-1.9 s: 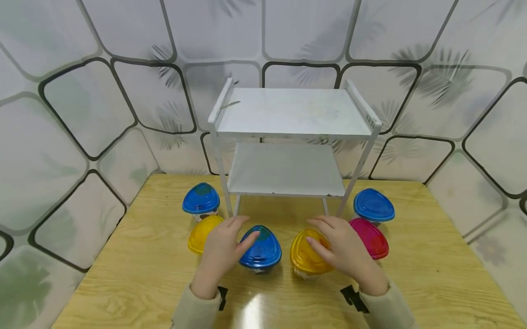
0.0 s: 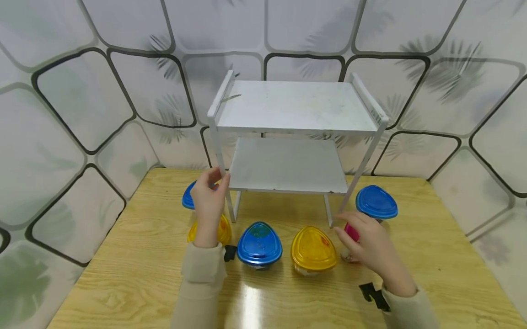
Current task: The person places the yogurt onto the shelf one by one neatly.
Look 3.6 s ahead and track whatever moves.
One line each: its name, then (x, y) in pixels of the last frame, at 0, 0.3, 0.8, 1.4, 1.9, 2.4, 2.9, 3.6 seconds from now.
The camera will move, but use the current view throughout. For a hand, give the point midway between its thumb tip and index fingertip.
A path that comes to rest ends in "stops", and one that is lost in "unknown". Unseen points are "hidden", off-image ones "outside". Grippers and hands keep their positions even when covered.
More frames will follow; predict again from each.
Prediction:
right hand: (335, 223) (347, 221) (367, 211) (384, 194) (381, 201) (377, 207) (378, 206) (379, 202)

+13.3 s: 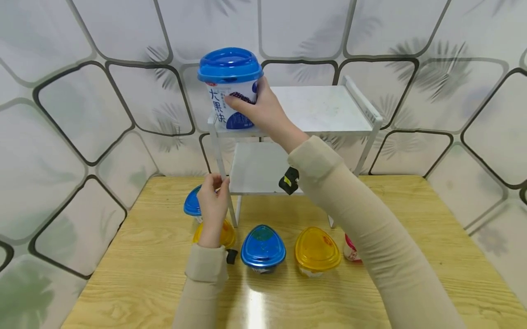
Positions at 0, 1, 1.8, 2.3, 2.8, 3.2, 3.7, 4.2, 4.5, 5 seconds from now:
right hand: (235, 86) (281, 91) (324, 123) (345, 151) (359, 170) (368, 186) (393, 197) (394, 218) (387, 232) (372, 241)

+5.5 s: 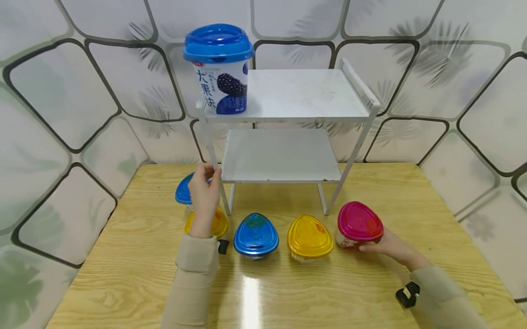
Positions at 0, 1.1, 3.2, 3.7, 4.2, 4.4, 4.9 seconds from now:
pink-lidded strawberry yogurt cup: (359, 226) hidden hidden (392, 185) (388, 168) (386, 156) (378, 108)

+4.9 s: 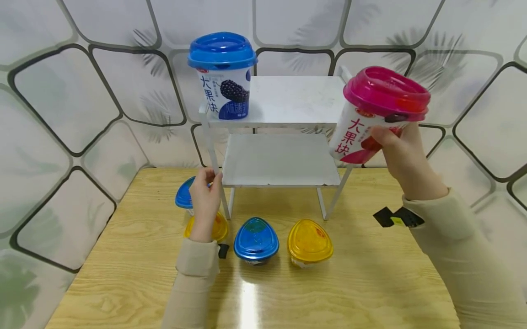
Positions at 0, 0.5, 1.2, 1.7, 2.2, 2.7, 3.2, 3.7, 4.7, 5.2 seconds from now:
pink-lidded strawberry yogurt cup: (378, 114) (355, 86) (324, 80) (314, 79) (309, 78) (296, 77) (293, 77) stops
right hand: (369, 112) (345, 84) (317, 77) (310, 75) (305, 74) (295, 73) (291, 73) (291, 73) (352, 108) (344, 163)

